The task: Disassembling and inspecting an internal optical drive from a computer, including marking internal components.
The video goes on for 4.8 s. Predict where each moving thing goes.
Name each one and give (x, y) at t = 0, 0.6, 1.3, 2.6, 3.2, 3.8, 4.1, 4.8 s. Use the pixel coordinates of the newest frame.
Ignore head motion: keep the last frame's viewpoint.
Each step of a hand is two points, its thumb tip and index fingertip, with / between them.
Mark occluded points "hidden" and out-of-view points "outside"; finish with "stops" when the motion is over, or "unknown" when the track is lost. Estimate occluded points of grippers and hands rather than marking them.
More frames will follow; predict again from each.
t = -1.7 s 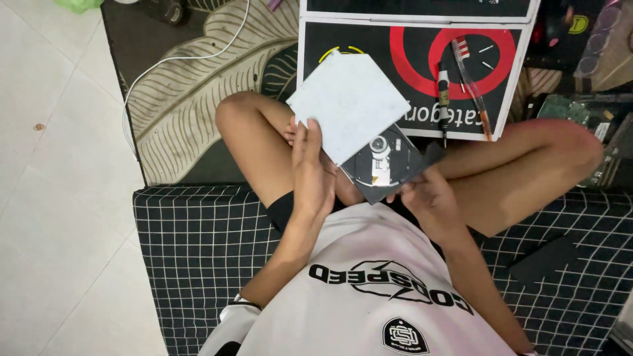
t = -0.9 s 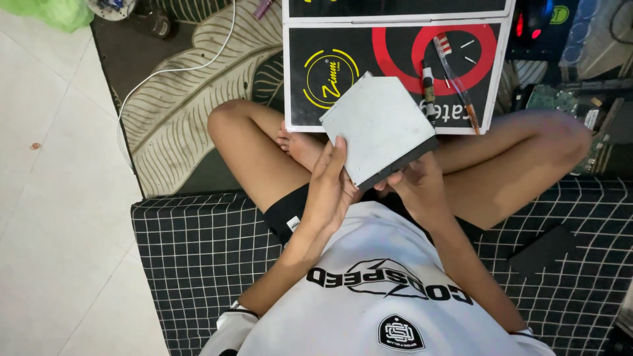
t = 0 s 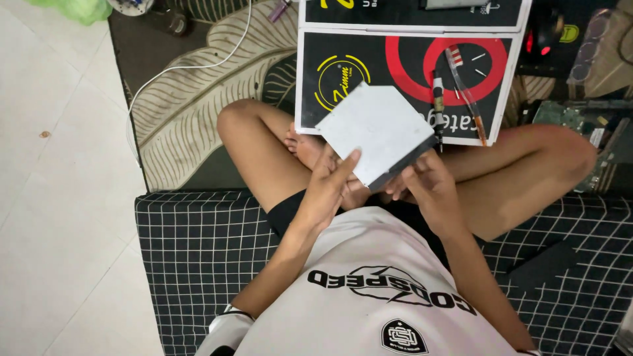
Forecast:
silver optical drive: (376, 133) (376, 145) (363, 157) (359, 86) (361, 78) stops
precision screwdriver: (438, 107) (438, 107) (438, 107) (444, 92) outside outside (441, 53) (421, 65)
left hand: (354, 152)/(353, 133) (358, 159)/(350, 137) (336, 133)/(330, 125) (364, 64)/(323, 48) (355, 66)/(312, 37) (350, 64)/(329, 42) (369, 80)/(359, 56) (367, 81)/(367, 76)
right hand: (408, 168)/(403, 146) (394, 176)/(398, 158) (396, 143)/(383, 143) (427, 109)/(454, 106) outside outside (429, 54)/(422, 53) (408, 70)/(403, 66)

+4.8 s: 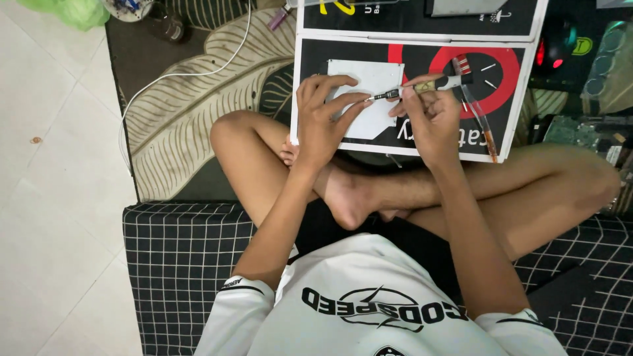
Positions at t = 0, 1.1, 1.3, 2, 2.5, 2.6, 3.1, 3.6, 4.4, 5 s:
precision screwdriver: (423, 87) (468, 45) (457, 45) (447, 112) (435, 110) (431, 114) (423, 110) (417, 110) (440, 97) outside
left hand: (370, 100)/(370, 95) (385, 103)/(353, 56) (383, 103)/(349, 55) (381, 103)/(351, 58) (383, 102)/(351, 58) (383, 102)/(351, 57) (383, 102)/(352, 57) (383, 103)/(351, 57) (384, 102)/(350, 56) (378, 95)/(348, 57)
right hand: (410, 91)/(405, 87) (443, 52)/(498, 31) (435, 49)/(517, 24) (436, 116)/(498, 97) (422, 116)/(466, 94) (418, 117)/(456, 97) (404, 120)/(447, 94) (403, 117)/(433, 103) (422, 104)/(475, 75) outside

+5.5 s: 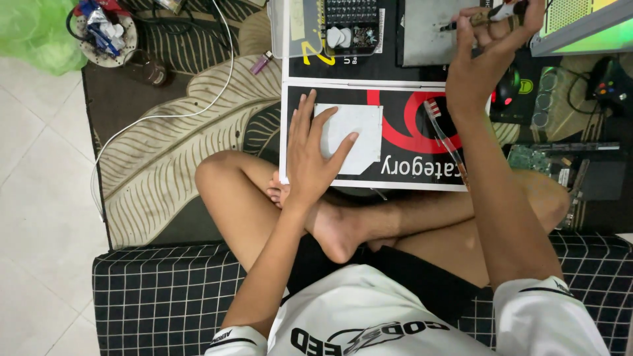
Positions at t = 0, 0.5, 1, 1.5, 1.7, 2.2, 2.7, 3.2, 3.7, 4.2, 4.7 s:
precision screwdriver: (482, 18) (410, 119) (405, 119) (400, 129) (398, 132) (434, 102) (423, 99) (416, 104) (410, 103) (399, 96) (391, 99)
left hand: (356, 136)/(335, 110) (360, 146)/(354, 132) (359, 145)/(356, 140) (357, 146)/(356, 143) (359, 147)/(353, 137) (366, 149)/(342, 113) stops
right hand: (463, 21)/outside (395, 122)/(453, 96) (392, 123)/(445, 95) (384, 133)/(442, 110) (391, 132)/(451, 113) (425, 104)/(484, 92) (413, 101)/(461, 86) (404, 103)/(450, 88) (394, 106)/(435, 85) (387, 105)/(413, 78) (372, 106)/(391, 81)

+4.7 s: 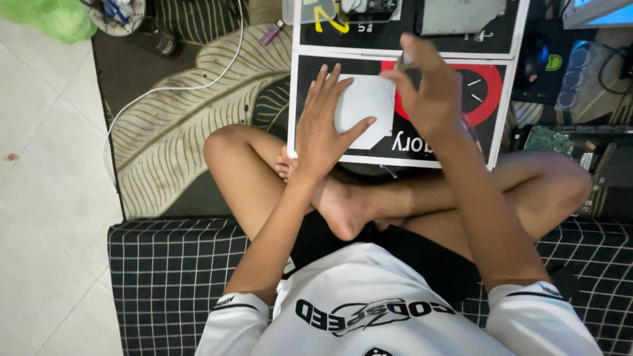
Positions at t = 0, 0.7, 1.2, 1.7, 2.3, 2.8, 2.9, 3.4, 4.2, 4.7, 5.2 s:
precision screwdriver: (403, 63) (404, 54) (405, 47) (408, 40) (412, 37) (414, 40) (415, 32) (418, 30) (417, 30) (416, 32) (402, 38)
left hand: (373, 120)/(350, 81) (373, 116)/(350, 76) (375, 112)/(352, 73) (375, 107)/(351, 67) (377, 106)/(355, 68) (380, 101)/(358, 64) (379, 100)/(358, 63) (380, 97)/(360, 61) (378, 98)/(358, 64) (378, 102)/(358, 70) (375, 104)/(356, 72)
right hand: (384, 74)/(403, 41) (381, 67)/(396, 29) (394, 60)/(411, 16) (397, 55)/(414, 10) (398, 54)/(418, 7) (401, 50)/(429, 3) (400, 47)/outside (404, 44)/outside (400, 40)/outside (402, 50)/(431, 0) (395, 54)/(401, 6)

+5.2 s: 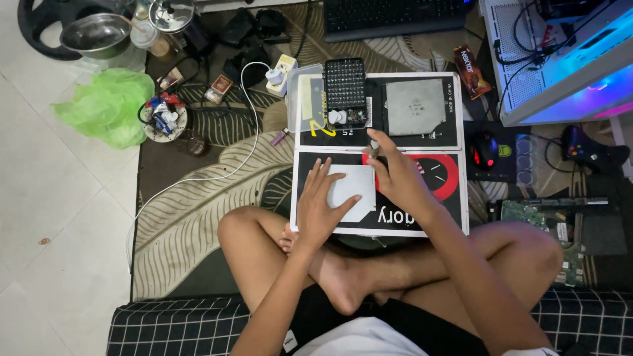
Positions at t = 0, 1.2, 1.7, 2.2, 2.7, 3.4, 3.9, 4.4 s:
precision screwdriver: (373, 150) (383, 151) (450, 105) (431, 103) (389, 169) (385, 178) (380, 181) (380, 182)
left hand: (361, 197)/(344, 174) (360, 200)/(342, 179) (356, 197)/(341, 181) (353, 197)/(340, 184) (354, 196)/(344, 180) (351, 199)/(347, 194) (351, 200)/(345, 199) (350, 202)/(344, 202)
right hand: (371, 161)/(369, 131) (382, 160)/(396, 131) (441, 115)/(480, 85) (424, 110)/(453, 78) (381, 173)/(421, 144) (377, 184)/(413, 156) (371, 186)/(409, 158) (371, 187)/(410, 160)

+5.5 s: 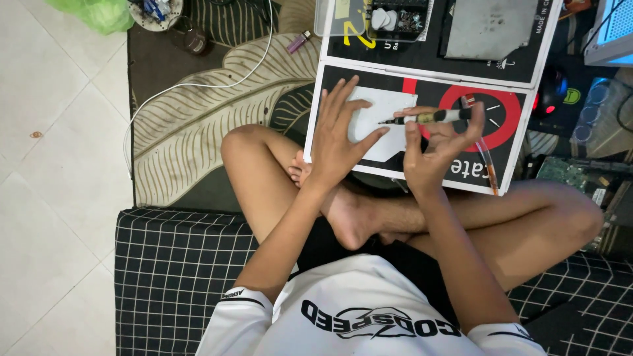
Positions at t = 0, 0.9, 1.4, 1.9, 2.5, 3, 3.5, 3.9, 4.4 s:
precision screwdriver: (426, 118) (368, 64) (364, 65) (402, 57) (390, 70) (395, 69) (392, 69) (387, 64) (370, 65)
left hand: (386, 127)/(369, 106) (367, 118)/(336, 93) (366, 118)/(337, 94) (360, 110)/(347, 94) (356, 112)/(353, 104) (357, 113)/(353, 105) (355, 113)/(352, 106) (362, 112)/(335, 88) (364, 113)/(336, 87)
right hand: (412, 123)/(477, 107) (364, 75)/(389, 32) (357, 78)/(377, 35) (385, 64)/(445, 15) (377, 83)/(429, 26) (379, 81)/(437, 28) (378, 82)/(431, 29) (376, 77)/(425, 28) (364, 76)/(389, 35)

